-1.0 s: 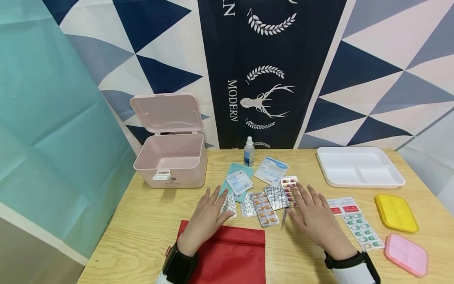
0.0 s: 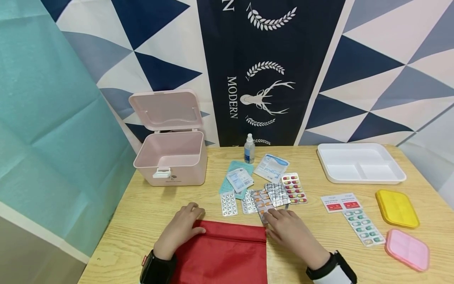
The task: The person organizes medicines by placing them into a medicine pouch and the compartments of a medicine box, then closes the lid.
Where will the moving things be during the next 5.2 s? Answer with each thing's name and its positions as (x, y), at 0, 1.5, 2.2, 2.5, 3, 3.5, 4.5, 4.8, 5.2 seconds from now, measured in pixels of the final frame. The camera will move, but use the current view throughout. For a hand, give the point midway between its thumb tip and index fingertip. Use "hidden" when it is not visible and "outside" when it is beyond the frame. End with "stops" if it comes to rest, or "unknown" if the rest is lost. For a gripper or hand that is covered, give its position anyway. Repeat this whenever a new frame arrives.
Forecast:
red zip pouch: (220, 255) (215, 252) (212, 234) (212, 227) (209, 218) (209, 218) (211, 212) stops
left hand: (212, 223) (200, 229) (191, 218) (188, 217) (185, 216) (187, 216) stops
right hand: (272, 223) (258, 233) (254, 211) (252, 204) (251, 195) (244, 195) (223, 221) stops

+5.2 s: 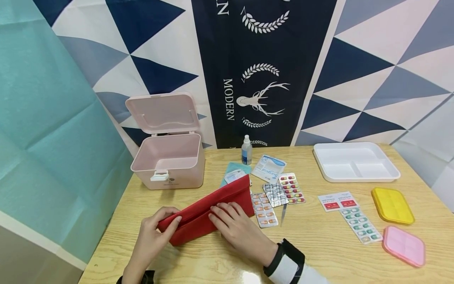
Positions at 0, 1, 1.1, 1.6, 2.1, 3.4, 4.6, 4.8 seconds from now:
blister pack of orange capsules: (264, 210) (264, 210) (264, 210) (264, 210) (264, 210) (261, 203) (265, 194) (265, 194)
left hand: (188, 217) (203, 204) (203, 202) (199, 197) (200, 199) (199, 203) (195, 203) (193, 202)
right hand: (221, 225) (221, 227) (221, 228) (223, 232) (225, 230) (269, 216) (280, 202) (280, 198)

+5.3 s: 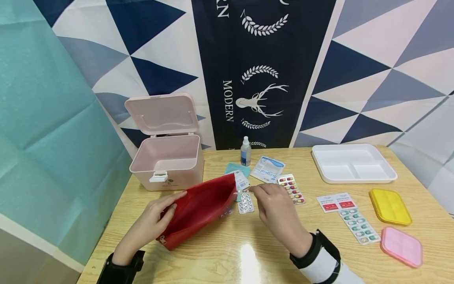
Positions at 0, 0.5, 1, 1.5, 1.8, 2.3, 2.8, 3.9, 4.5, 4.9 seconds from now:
red zip pouch: (198, 210) (191, 208) (188, 207) stops
blister pack of orange capsules: (245, 190) (201, 203) (195, 212) (197, 215) hidden hidden hidden hidden hidden hidden
silver blister pack of small tablets: (227, 211) (227, 211) (227, 211) (227, 211) (227, 211) (227, 211) (227, 211) (220, 205) (227, 196) (231, 195)
left hand: (189, 200) (186, 199) (183, 199) (178, 196) (177, 195) (177, 195) (183, 192) stops
right hand: (261, 193) (216, 200) (209, 207) (212, 209) (214, 210) (216, 207) (219, 200) (227, 207) (230, 205) (232, 205)

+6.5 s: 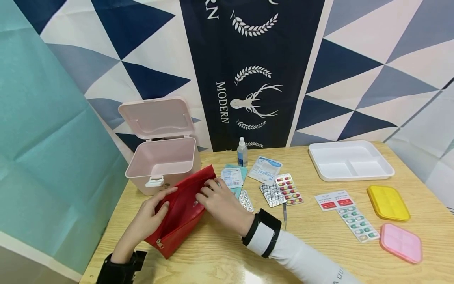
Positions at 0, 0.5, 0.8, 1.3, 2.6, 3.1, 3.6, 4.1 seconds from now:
silver blister pack of small tablets: (196, 203) (194, 206) hidden hidden (206, 206) stops
small silver blister pack: (245, 201) (245, 201) (245, 201) (245, 201) (245, 201) (245, 201) (240, 208) (244, 192)
right hand: (208, 200) (205, 205) (205, 205) (210, 208) (217, 193) (238, 192) (247, 201) (249, 201)

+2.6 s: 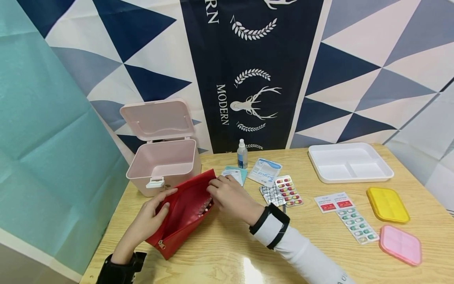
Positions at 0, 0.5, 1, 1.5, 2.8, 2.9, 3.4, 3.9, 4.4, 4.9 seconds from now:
small silver blister pack: (242, 200) (242, 200) (239, 208) (243, 192) (239, 188) (237, 187) (215, 190) (194, 200) (192, 207) (195, 212)
right hand: (217, 193) (238, 193) (247, 202) (249, 202) (251, 186) (250, 186) (229, 189) (205, 199) (202, 206) (205, 208)

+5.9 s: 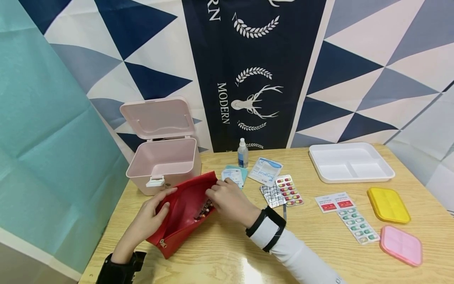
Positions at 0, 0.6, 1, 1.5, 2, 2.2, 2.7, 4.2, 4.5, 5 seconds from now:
small white and blue sachet: (233, 177) (233, 177) (227, 179) (227, 179) (228, 178) (227, 178) (230, 178) (200, 195) (192, 206) hidden
right hand: (217, 198) (238, 186) (240, 184) (237, 183) (236, 182) (238, 181) (243, 178) (215, 192) (205, 204) (198, 209)

